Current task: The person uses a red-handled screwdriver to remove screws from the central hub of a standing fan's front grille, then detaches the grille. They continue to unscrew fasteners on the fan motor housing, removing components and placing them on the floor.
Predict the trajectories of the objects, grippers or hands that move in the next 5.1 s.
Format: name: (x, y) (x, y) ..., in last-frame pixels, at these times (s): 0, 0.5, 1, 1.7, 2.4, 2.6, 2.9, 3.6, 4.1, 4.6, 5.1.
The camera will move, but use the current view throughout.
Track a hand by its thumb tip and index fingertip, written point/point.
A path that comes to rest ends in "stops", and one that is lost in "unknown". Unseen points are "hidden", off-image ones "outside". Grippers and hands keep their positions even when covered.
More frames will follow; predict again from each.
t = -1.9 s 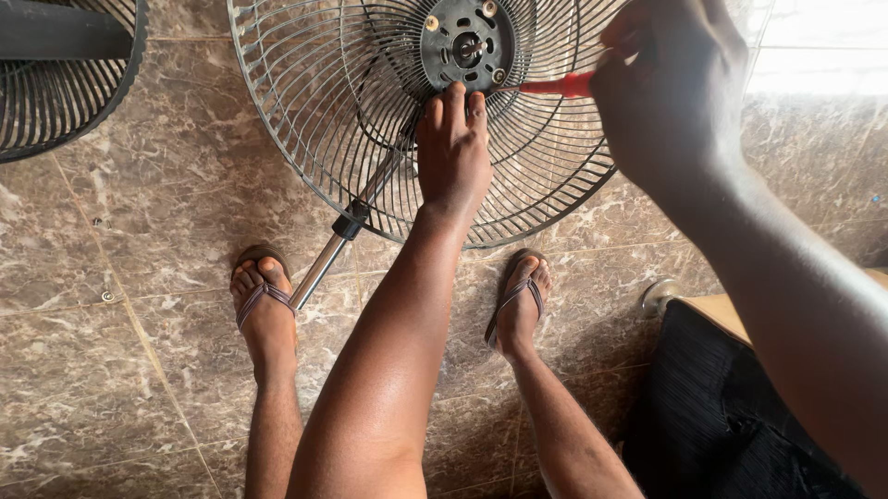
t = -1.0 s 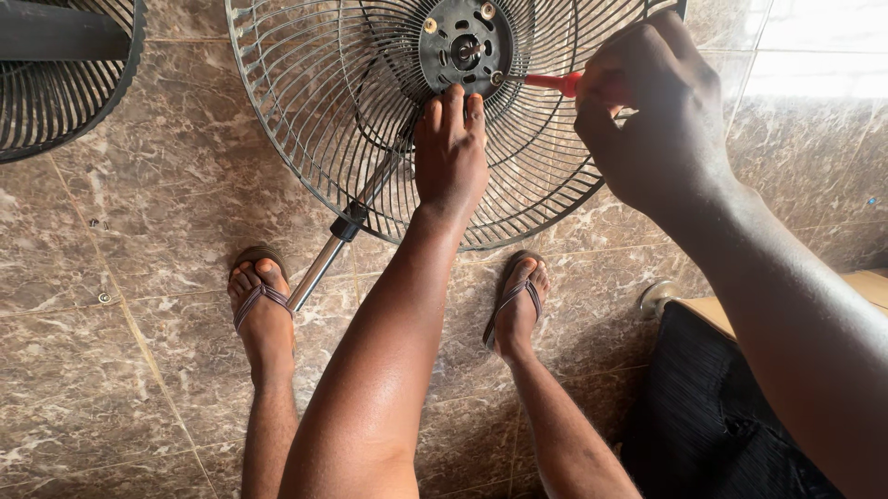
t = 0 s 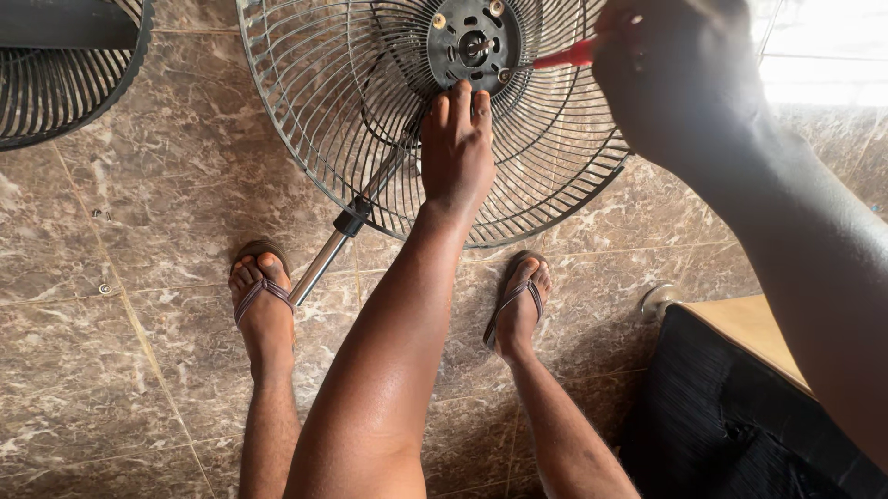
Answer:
red-handled screwdriver: (577, 54) (591, 63) (596, 59) (593, 62) (578, 69) (571, 76) (591, 66) (580, 60) (575, 62) (591, 57) (585, 66)
right hand: (614, 25)/(605, 40) (653, 57)/(647, 77) (660, 54)/(653, 66) (638, 55)/(648, 75) (621, 64)/(604, 74) (623, 71)/(602, 76) (644, 71)/(618, 76) (627, 33)/(622, 30) (613, 49)/(624, 41) (641, 50)/(639, 72) (631, 60)/(632, 60)

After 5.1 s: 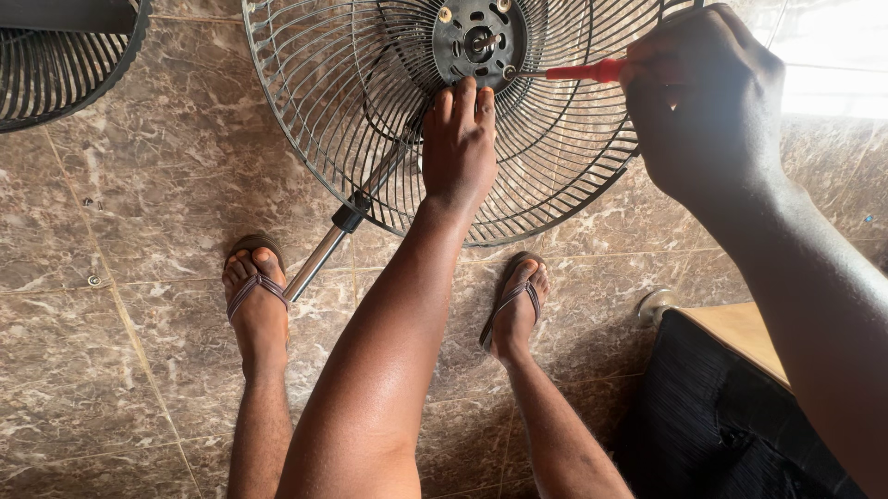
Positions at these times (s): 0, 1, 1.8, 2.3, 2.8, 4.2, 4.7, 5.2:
red-handled screwdriver: (599, 71) (596, 70) (570, 63) (583, 54) (581, 59) (584, 54) (585, 55) (593, 59)
right hand: (645, 67)/(646, 66) (636, 61)/(642, 67) (599, 45)/(606, 21) (617, 35)/(609, 29) (609, 31)/(619, 13) (598, 50)/(604, 22) (626, 36)/(633, 19) (598, 55)/(612, 26)

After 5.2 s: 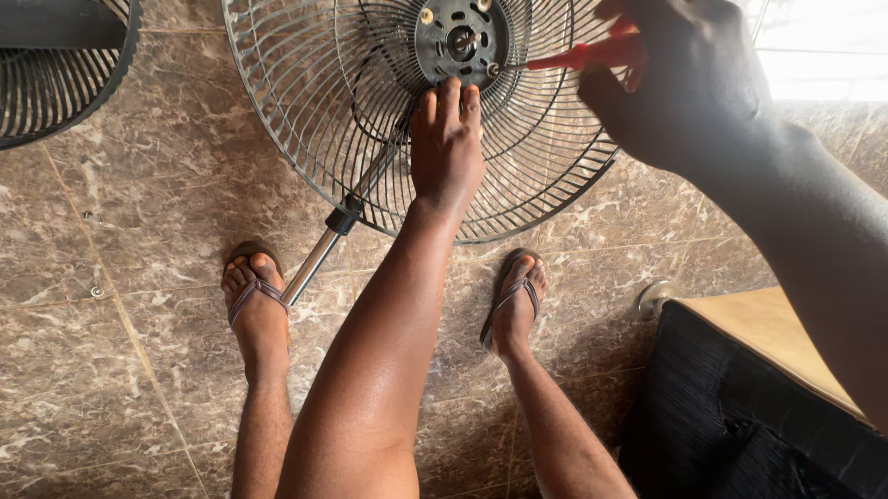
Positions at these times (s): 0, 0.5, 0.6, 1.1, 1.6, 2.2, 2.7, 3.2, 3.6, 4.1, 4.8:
red-handled screwdriver: (577, 57) (580, 43) (588, 53) (662, 98) (635, 182) (644, 200) (644, 206) (638, 167) (585, 100) stops
small screw with washer: (493, 69) (493, 69) (493, 69) hidden hidden (493, 41) hidden hidden hidden hidden hidden
left hand: (475, 124)/(468, 88) (478, 125)/(472, 86) (482, 132)/(471, 93) (472, 75)/(475, 43) (478, 57)/(475, 58) (477, 54)/(472, 54) (471, 50)/(470, 44) (465, 48)/(459, 38) (467, 49)/(461, 42) (467, 51)/(464, 44) (460, 47)/(456, 50)
right hand: (581, 52)/(593, 23) (630, 43)/(612, 47) (650, 49)/(625, 48) (709, 101)/(688, 121) (672, 202)/(679, 187) (676, 222)/(683, 207) (678, 229)/(686, 215) (670, 194)/(677, 182) (622, 131)/(631, 119) stops

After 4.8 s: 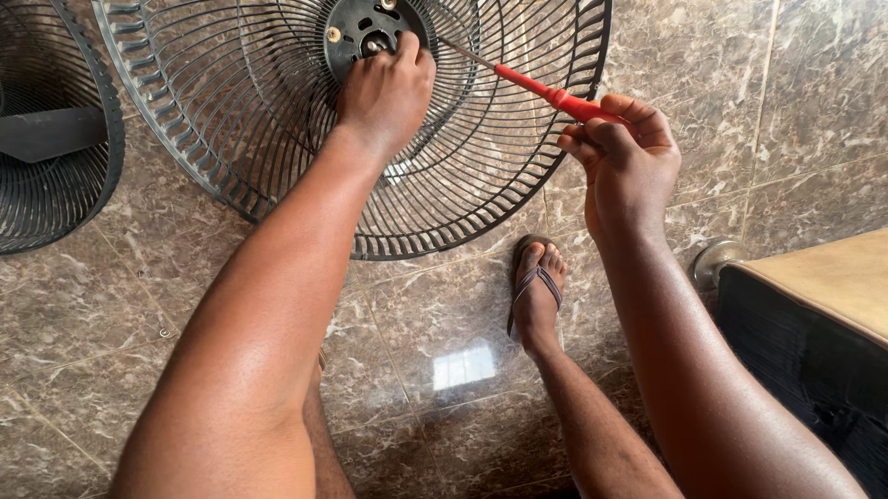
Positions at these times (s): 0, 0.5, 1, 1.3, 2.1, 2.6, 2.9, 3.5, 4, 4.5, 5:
red-handled screwdriver: (547, 93) (544, 91) (543, 90) (546, 86) (546, 85) (542, 87) (539, 84) (543, 87) (561, 97) (285, 352) (172, 473)
small screw with washer: hidden hidden hidden hidden hidden hidden hidden hidden (413, 106) (210, 247) hidden
left hand: (408, 70)/(408, 72) (409, 66)/(408, 55) (408, 63)/(408, 56) (408, 57)/(406, 54) (406, 54)/(407, 47) (408, 70)/(402, 46) (408, 62)/(407, 57) (397, 64)/(395, 53) (402, 110)/(415, 107) (200, 256)/(223, 243) (100, 400)/(102, 397)
right hand: (597, 124)/(606, 104) (597, 121)/(604, 99) (594, 120)/(607, 99) (598, 116)/(608, 93) (598, 114)/(611, 93) (592, 116)/(603, 98) (592, 113)/(601, 92) (597, 114)/(607, 94) (664, 108)/(651, 99) (229, 253)/(224, 246) (114, 406)/(120, 405)

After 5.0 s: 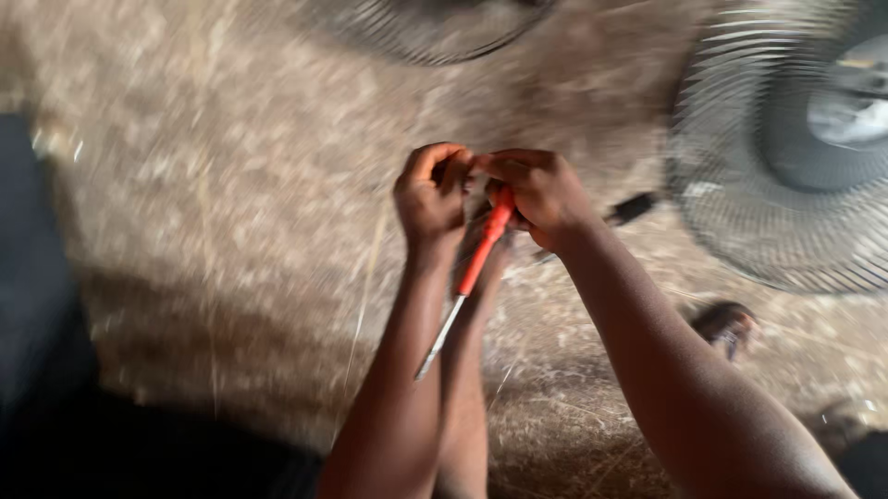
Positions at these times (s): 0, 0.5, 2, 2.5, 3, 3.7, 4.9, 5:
red-handled screwdriver: (480, 258) (395, 245) (426, 195) (416, 189) (388, 185) (378, 194) (514, 164) (578, 167)
left hand: (469, 148)/(467, 147) (389, 201)/(390, 199) (431, 129)/(435, 127) (430, 128)/(428, 125) (413, 145)/(405, 140) (377, 194)/(376, 188) (396, 176)/(418, 163) (430, 150)/(439, 140)
right hand: (496, 164)/(483, 167) (398, 181)/(396, 192) (464, 126)/(454, 133) (453, 123)/(442, 139) (436, 136)/(426, 147) (409, 160)/(402, 175) (590, 131)/(582, 152) (661, 120)/(646, 132)

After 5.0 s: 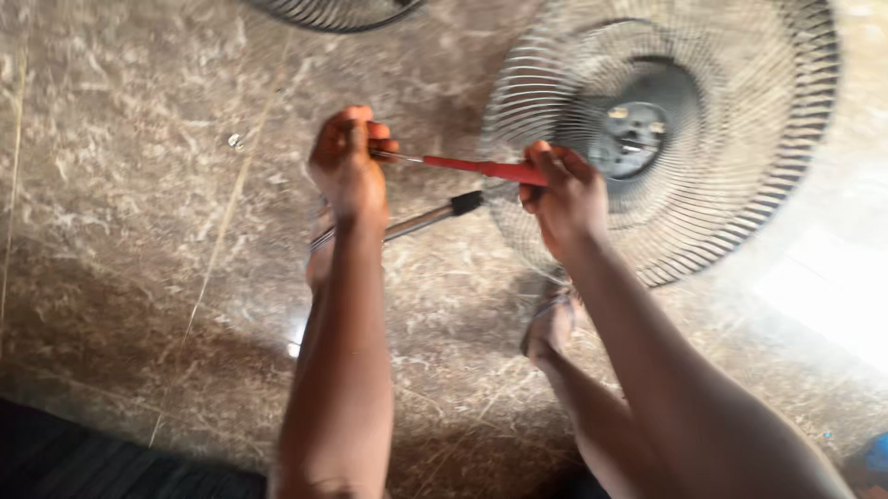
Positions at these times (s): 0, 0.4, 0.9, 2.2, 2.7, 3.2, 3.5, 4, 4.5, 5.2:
red-handled screwdriver: (475, 166) (857, 192) outside (844, 213) (847, 212) (849, 200) (850, 208) (854, 212) (838, 209) (833, 210)
left hand: (350, 115)/(359, 110) (705, 122)/(703, 117) (730, 160)/(732, 157) (705, 158)/(712, 172) (705, 164)/(711, 170) (704, 156)/(709, 166) (704, 155)/(715, 166) (707, 158)/(716, 166) (714, 159)/(720, 165) (743, 177)/(736, 173)
right hand: (539, 143)/(526, 151) outside outside outside outside outside outside outside (874, 183)/outside (857, 188)/(883, 184)

